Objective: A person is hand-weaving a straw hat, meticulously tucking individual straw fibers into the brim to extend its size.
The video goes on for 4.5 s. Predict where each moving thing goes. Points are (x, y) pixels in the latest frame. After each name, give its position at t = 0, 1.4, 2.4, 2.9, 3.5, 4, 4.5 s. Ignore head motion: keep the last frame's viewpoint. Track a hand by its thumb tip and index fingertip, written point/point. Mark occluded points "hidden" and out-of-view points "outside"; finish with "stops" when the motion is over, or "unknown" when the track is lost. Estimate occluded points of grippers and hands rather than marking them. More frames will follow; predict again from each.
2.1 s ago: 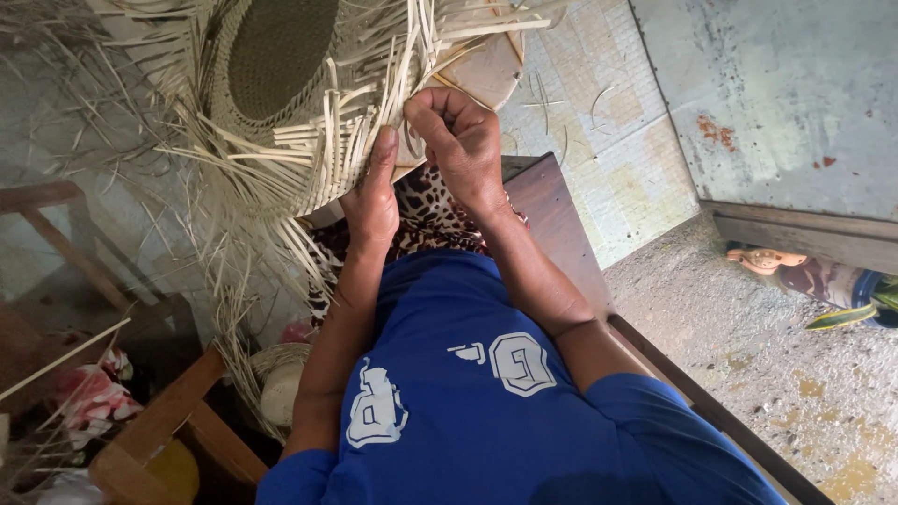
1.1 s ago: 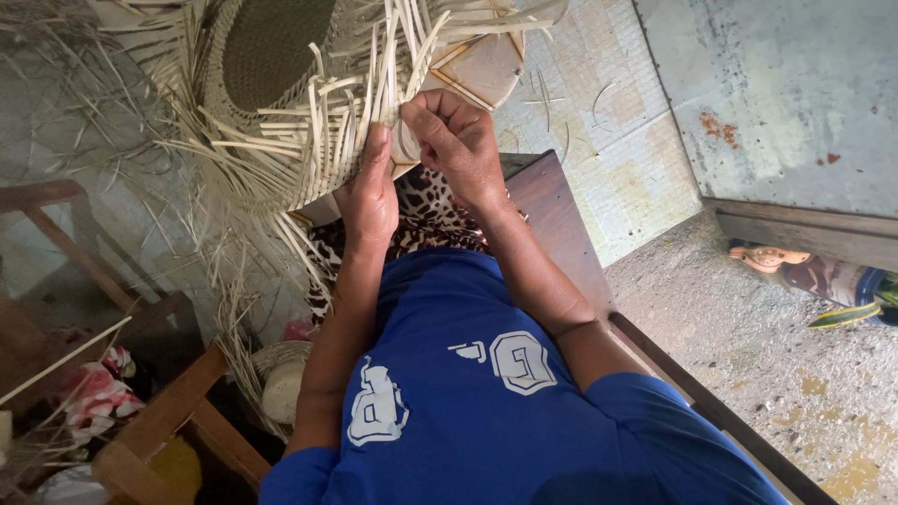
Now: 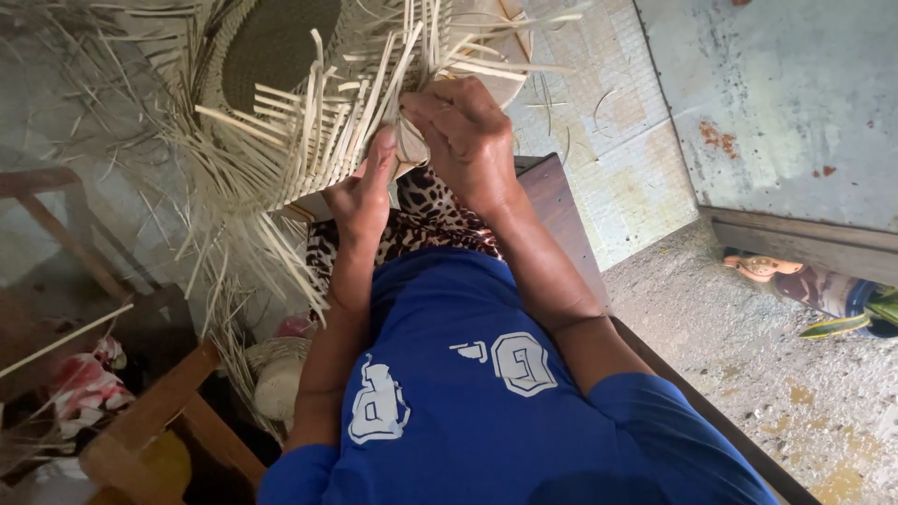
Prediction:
unfinished woven straw hat: (297, 84) (284, 86) (280, 79) (278, 79) (284, 82) (287, 83) (298, 84)
left hand: (387, 147)/(391, 179) (384, 151)/(385, 160) (373, 142)/(366, 141) (384, 104)/(381, 120) (387, 127)/(369, 112) (387, 131)/(378, 118) (399, 150)/(374, 123)
right hand: (412, 109)/(409, 97) (457, 14)/(456, 8) (404, 108)/(401, 98) (411, 134)/(402, 142) (398, 118)/(396, 128) (396, 116)/(396, 131) (410, 126)/(404, 135)

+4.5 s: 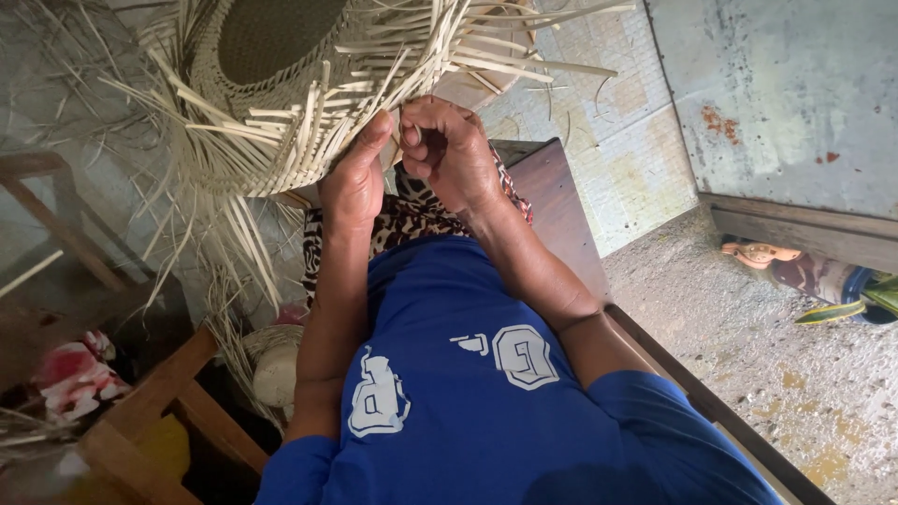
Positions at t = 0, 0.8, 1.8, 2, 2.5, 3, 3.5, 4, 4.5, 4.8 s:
unfinished woven straw hat: (292, 67) (300, 69) (315, 74) (317, 78) (304, 60) (280, 72) (292, 68) (281, 54) (272, 59) (282, 55)
left hand: (398, 137)/(372, 109) (398, 138)/(369, 104) (411, 127)/(405, 115) (405, 132)/(401, 119) (375, 122)/(377, 113) (390, 126)/(369, 115) (361, 121)/(296, 92) (361, 100)/(351, 95) (397, 84)/(385, 77) (412, 80)/(401, 92)
right hand: (411, 113)/(405, 122) (413, 116)/(410, 125) (422, 107)/(411, 112) (427, 98)/(416, 118) (420, 107)/(414, 112) (392, 139)/(390, 148) (392, 105)/(390, 127) (395, 82)/(400, 109) (399, 140)/(410, 132) (423, 128)/(415, 124)

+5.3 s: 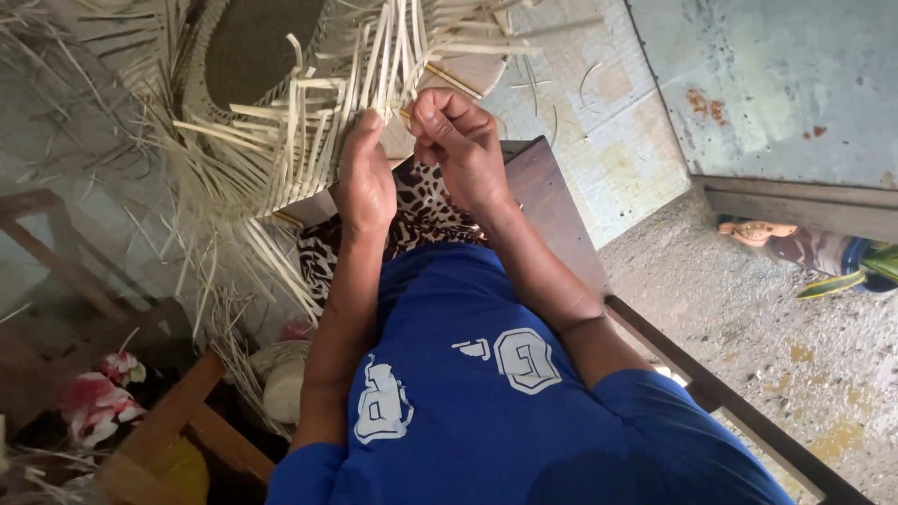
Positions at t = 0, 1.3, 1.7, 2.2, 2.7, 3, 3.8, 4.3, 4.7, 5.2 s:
left hand: (374, 121)/(367, 150) (364, 111)/(327, 86) (367, 114)/(333, 90) (366, 122)/(336, 99) (368, 126)/(342, 105) (366, 130)/(341, 112) (356, 129)/(347, 118) (368, 127)/(336, 104) (361, 131)/(295, 98) (359, 141)/(346, 133)
right hand: (423, 105)/(419, 123) (381, 101)/(378, 110) (390, 101)/(388, 119) (388, 100)/(386, 119) (393, 101)/(390, 118) (393, 103)/(394, 123) (385, 111)/(379, 113) (382, 110)/(384, 108) (387, 113)/(388, 89) (378, 113)/(382, 115)

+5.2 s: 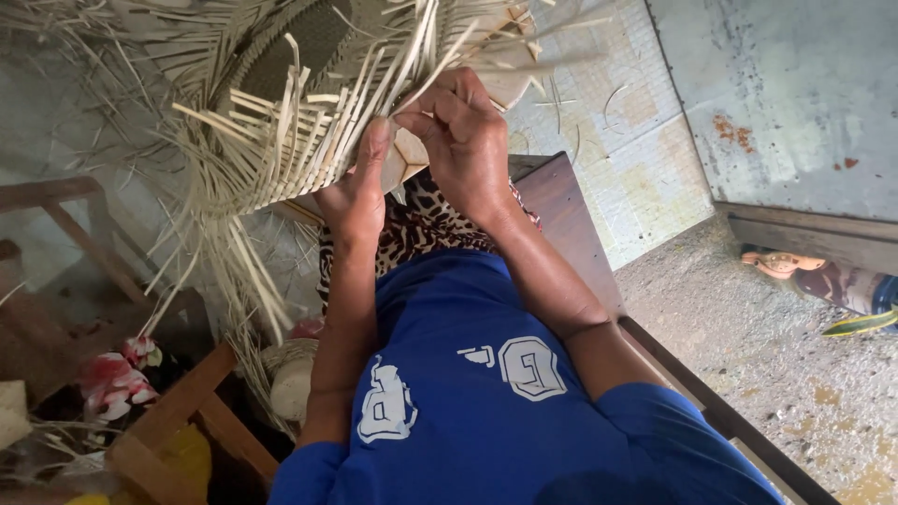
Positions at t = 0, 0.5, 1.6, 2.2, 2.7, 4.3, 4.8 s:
unfinished woven straw hat: (306, 84) (297, 78) outside outside outside outside outside
left hand: (384, 139)/(372, 133) (370, 151)/(383, 195) (257, 109)/(256, 119) (277, 103)/(267, 118) (301, 80)/(284, 66) (203, 107)/(149, 78) outside
right hand: (404, 112)/(407, 113) (463, 83)/(455, 76) (308, 502)/(272, 470) outside/(322, 502) (412, 466)/(353, 474) outside outside

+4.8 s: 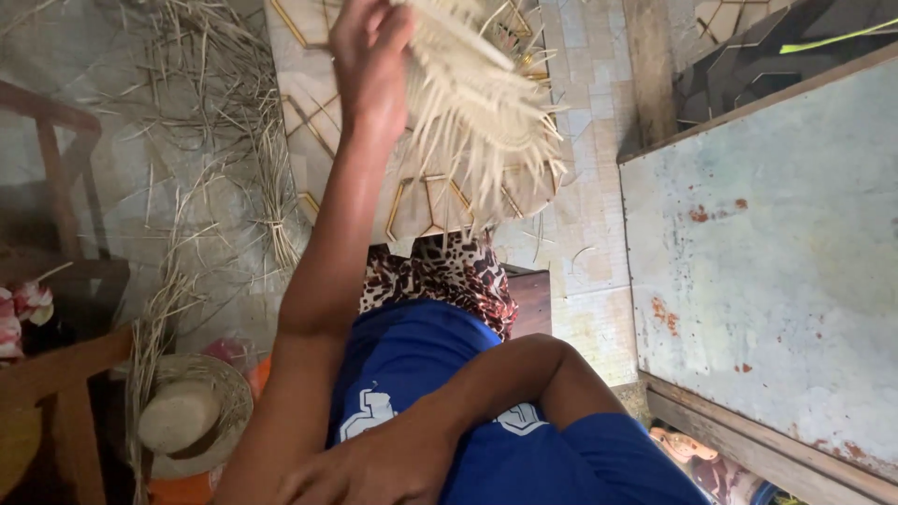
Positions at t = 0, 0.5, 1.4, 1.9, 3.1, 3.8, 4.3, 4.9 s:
unfinished woven straw hat: (470, 77) (459, 94) (442, 122) (448, 119) (495, 126) (497, 125) (489, 121) (489, 134)
right hand: outside outside outside (315, 361)/(300, 352) (457, 165)/(451, 168) (455, 159)/(451, 153) (451, 133)/(449, 130) (455, 131)/(451, 127)

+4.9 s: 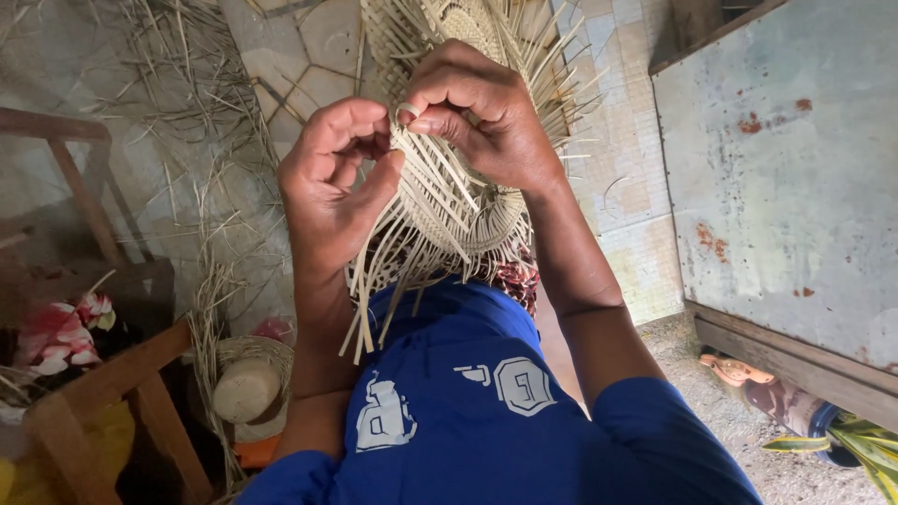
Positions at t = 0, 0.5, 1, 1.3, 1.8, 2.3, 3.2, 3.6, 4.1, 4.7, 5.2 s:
unfinished woven straw hat: (452, 112) (437, 121) (436, 124) (439, 124) (441, 125) (442, 125) (429, 120) (427, 121) (424, 116) (441, 109) (408, 97)
left hand: (402, 152)/(379, 112) (392, 160)/(369, 119) (390, 161)/(368, 121) (385, 158)/(367, 122) (387, 159)/(370, 123) (377, 152)/(364, 124) (371, 157)/(353, 119) (362, 157)/(348, 116) (359, 150)/(341, 107) (345, 95)/(336, 132) (231, 67)/(211, 53)
right hand: (408, 119)/(403, 113) (406, 128)/(396, 125) (412, 134)/(392, 124) (411, 130)/(394, 127) (417, 140)/(395, 133) (415, 141)/(398, 131) (393, 139)/(375, 134) (381, 140)/(375, 134) (377, 141)/(366, 134) (387, 209)/(387, 203) (637, 214)/(620, 222)

